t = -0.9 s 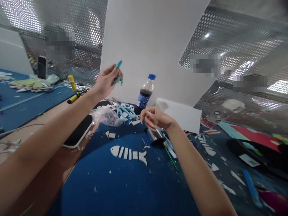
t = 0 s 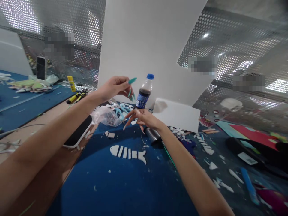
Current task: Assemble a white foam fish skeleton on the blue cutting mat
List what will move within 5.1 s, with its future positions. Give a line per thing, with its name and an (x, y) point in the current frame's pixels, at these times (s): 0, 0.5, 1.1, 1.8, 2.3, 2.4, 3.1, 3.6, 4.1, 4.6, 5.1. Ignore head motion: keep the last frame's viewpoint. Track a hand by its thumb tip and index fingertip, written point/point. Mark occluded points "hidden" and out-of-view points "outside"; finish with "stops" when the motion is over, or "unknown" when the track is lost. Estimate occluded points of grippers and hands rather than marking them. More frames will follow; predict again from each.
thin wire strand: (135, 103) (140, 103) (143, 104) (141, 103) (138, 102) (138, 102) (142, 99) (144, 99) (142, 102) (141, 100) (138, 99)
left hand: (135, 82)/(128, 92) (135, 91)/(134, 98) (142, 104)/(142, 103) (139, 102)/(140, 101) (135, 100)/(138, 99) (135, 100)/(138, 99) (134, 101)/(138, 98) (135, 102)/(140, 96) (135, 103)/(140, 97) (136, 102)/(140, 96) (136, 98)/(136, 95)
right hand: (131, 112)/(127, 119) (147, 94)/(146, 109) (146, 94)/(148, 110) (146, 94)/(149, 108) (157, 91)/(142, 102) (149, 94)/(141, 102) (155, 96)/(149, 99) (148, 96)/(149, 105) (136, 104)/(141, 110) (138, 100)/(140, 110) (138, 100)/(140, 108)

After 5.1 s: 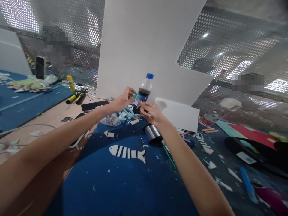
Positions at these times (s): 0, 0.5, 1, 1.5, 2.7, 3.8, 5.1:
thin wire strand: (138, 99) (142, 101) (142, 97) (140, 95) (125, 98) (128, 99) (133, 93)
left hand: (135, 97)/(135, 94) (142, 102)/(135, 101) (138, 98)/(135, 106) (133, 86)/(130, 95) (119, 73)/(116, 78) (116, 70)/(114, 78) (126, 75)/(122, 88)
right hand: (138, 100)/(139, 107) (142, 98)/(140, 103) (142, 95)/(144, 102) (145, 95)/(141, 103) (133, 116)/(130, 114) (138, 117)/(136, 118) (142, 102)/(141, 109)

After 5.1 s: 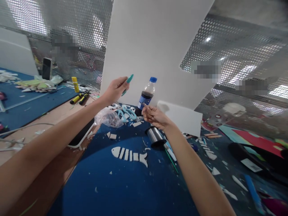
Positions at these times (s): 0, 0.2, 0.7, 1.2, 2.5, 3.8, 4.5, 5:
light blue scissors: (128, 113) (128, 113) (128, 113) (128, 113) (123, 111) (141, 134) (139, 120) (139, 117)
thin wire strand: (136, 95) (138, 97) (143, 100) (141, 103) (134, 98) (134, 92) (135, 93) (135, 93)
left hand: (131, 79)/(126, 91) (130, 84)/(124, 93) (133, 97)/(136, 96) (136, 94)/(127, 102) (134, 96)/(131, 99) (129, 90)/(124, 94) (130, 92)/(125, 95) (129, 93)/(125, 97)
right hand: (145, 105)/(143, 112) (146, 105)/(147, 113) (150, 101)/(151, 107) (148, 103)/(153, 111) (120, 111)/(123, 108) (145, 137)/(139, 142) (138, 123)/(135, 128) (136, 120)/(138, 127)

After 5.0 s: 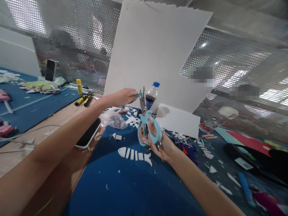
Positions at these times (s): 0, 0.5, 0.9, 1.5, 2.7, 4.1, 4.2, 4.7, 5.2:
light blue scissors: (147, 121) (146, 121) (146, 121) (147, 121) (149, 120) (141, 126) stops
thin wire strand: (141, 98) (140, 98) (139, 97) (140, 98) (141, 99) (153, 117) (155, 119) (155, 126) (156, 133)
left hand: (135, 97)/(132, 101) (136, 98)/(132, 101) (134, 96)/(130, 100) (135, 97)/(131, 101) (134, 100)/(131, 103) (143, 116)/(142, 110) (146, 120)/(145, 113) (170, 147)/(159, 134) (156, 167)/(154, 153)
right hand: (144, 123)/(145, 129) (142, 122)/(145, 129) (144, 121)/(145, 132) (148, 120)/(145, 131) (148, 118)/(147, 132) (163, 108)/(150, 114) (165, 112)/(154, 120) (167, 116)/(166, 131) (161, 126)/(165, 134)

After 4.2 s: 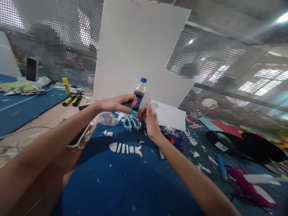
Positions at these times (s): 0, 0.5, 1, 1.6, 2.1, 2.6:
thin wire strand: (141, 112) (142, 119) (143, 125) (138, 120) (135, 125) hidden
clear zip bag of beads: (105, 119) (105, 119) (105, 119) (109, 118) (114, 118) (119, 114)
left hand: (132, 113)/(132, 107) (153, 136)/(144, 125) (142, 155)/(140, 143) (99, 110)/(101, 109) (107, 123)/(112, 116) (113, 115)/(117, 113)
right hand: (149, 104)/(141, 114) (150, 108)/(151, 122) (147, 118)/(151, 125) (136, 117)/(142, 116) (132, 118)/(136, 122) (122, 129)/(117, 124)

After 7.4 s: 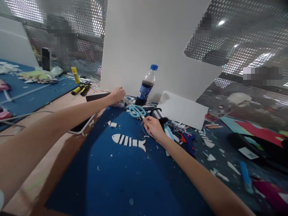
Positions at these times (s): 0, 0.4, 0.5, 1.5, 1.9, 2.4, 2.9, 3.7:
right hand: (142, 117)/(139, 118) (143, 115)/(142, 122) (143, 115)/(143, 123) (143, 116)/(145, 126) (139, 125)/(140, 136) (141, 126)/(141, 136) (138, 129)/(140, 139) (134, 131)/(137, 140)

